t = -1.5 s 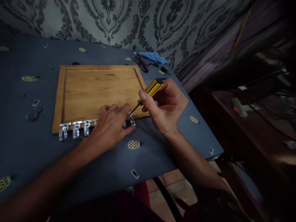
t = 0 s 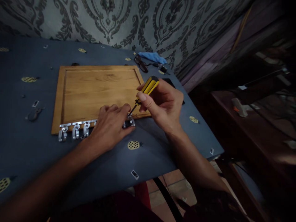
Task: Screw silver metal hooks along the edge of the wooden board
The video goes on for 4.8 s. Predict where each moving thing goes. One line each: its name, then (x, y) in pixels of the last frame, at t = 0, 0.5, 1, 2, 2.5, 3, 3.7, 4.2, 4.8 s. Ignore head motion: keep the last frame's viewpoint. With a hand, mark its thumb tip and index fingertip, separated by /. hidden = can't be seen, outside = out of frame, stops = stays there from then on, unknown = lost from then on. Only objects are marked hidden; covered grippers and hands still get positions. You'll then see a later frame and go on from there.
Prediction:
yellow and black screwdriver: (146, 93) (145, 94) (143, 97) (146, 91) (147, 91) (144, 96) (143, 93) (154, 88) (146, 93)
right hand: (137, 94)/(140, 94) (133, 96)/(141, 99) (129, 101)/(141, 103) (134, 93)/(140, 94) (133, 91)/(148, 97) (133, 104)/(132, 99) (127, 99)/(140, 101) (140, 90)/(146, 94) (130, 96)/(143, 101)

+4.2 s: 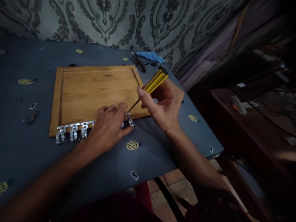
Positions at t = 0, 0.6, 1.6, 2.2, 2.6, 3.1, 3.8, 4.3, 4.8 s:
yellow and black screwdriver: (150, 88) (143, 92) (143, 93) (140, 95) (139, 96) (141, 93) (137, 95) (141, 93) (142, 94)
right hand: (137, 90)/(143, 93) (127, 96)/(141, 101) (128, 97)/(135, 100) (128, 105)/(132, 101) (129, 106)/(129, 99) (127, 105)/(136, 100) (127, 104)/(132, 101) (128, 102)/(134, 98) (127, 105)/(135, 99)

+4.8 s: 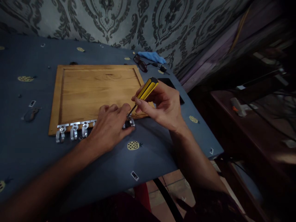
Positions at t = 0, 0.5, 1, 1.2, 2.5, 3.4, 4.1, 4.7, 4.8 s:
yellow and black screwdriver: (144, 94) (147, 98) (146, 96) (146, 95) (150, 92) (140, 90) (130, 97) stops
right hand: (129, 104)/(137, 99) (134, 106)/(139, 104) (133, 104)/(135, 94) (133, 104)/(135, 88) (135, 99)/(139, 90) (140, 82)/(143, 86) (136, 98)/(135, 93) (141, 121)/(131, 119) (140, 121)/(132, 120)

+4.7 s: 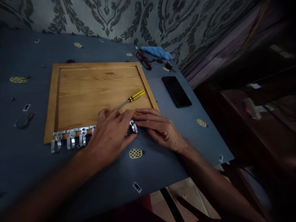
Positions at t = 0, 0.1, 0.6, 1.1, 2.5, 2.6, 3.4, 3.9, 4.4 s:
left hand: (133, 131)/(133, 119) (133, 130)/(133, 119) (136, 131)/(133, 121) (134, 130)/(133, 121) outside/(13, 90) outside/(4, 96) (10, 97)/(14, 102) (103, 110)/(104, 114) (71, 92)/(82, 93)
right hand: (144, 127)/(133, 125) (143, 127)/(134, 127) (143, 128)/(134, 128) (142, 127)/(134, 127) (143, 128)/(132, 132) stops

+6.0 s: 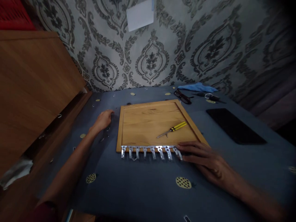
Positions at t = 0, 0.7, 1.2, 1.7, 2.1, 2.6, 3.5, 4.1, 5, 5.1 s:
left hand: (111, 115)/(115, 114) (178, 166)/(177, 144) (181, 162)/(181, 143) (180, 161)/(180, 147) (178, 159)/(179, 148) (178, 159)/(178, 149) (178, 159)/(178, 147) (179, 159)/(178, 147) (178, 160)/(178, 150) (178, 160)/(178, 150)
right hand: (192, 158)/(179, 159) (190, 160)/(179, 161) (190, 160)/(181, 162) (192, 145)/(180, 146) (174, 136)/(166, 131) (169, 140)/(163, 140) (181, 136)/(178, 137) (192, 134)/(187, 134) (188, 140)/(185, 143) (189, 140)/(186, 143)

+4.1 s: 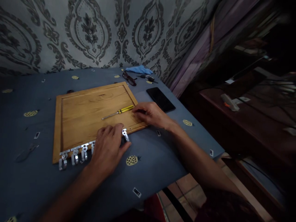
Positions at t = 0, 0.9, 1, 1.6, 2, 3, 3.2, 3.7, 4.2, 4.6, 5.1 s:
right hand: (135, 113)/(131, 114) (133, 119)/(132, 122) (133, 119)/(132, 122) (130, 124)/(128, 121) (123, 137)/(124, 127) (124, 136)/(123, 127) (123, 135)/(123, 127) (123, 136)/(123, 126) (122, 136)/(124, 129) (120, 137)/(125, 133) (120, 137)/(126, 134)

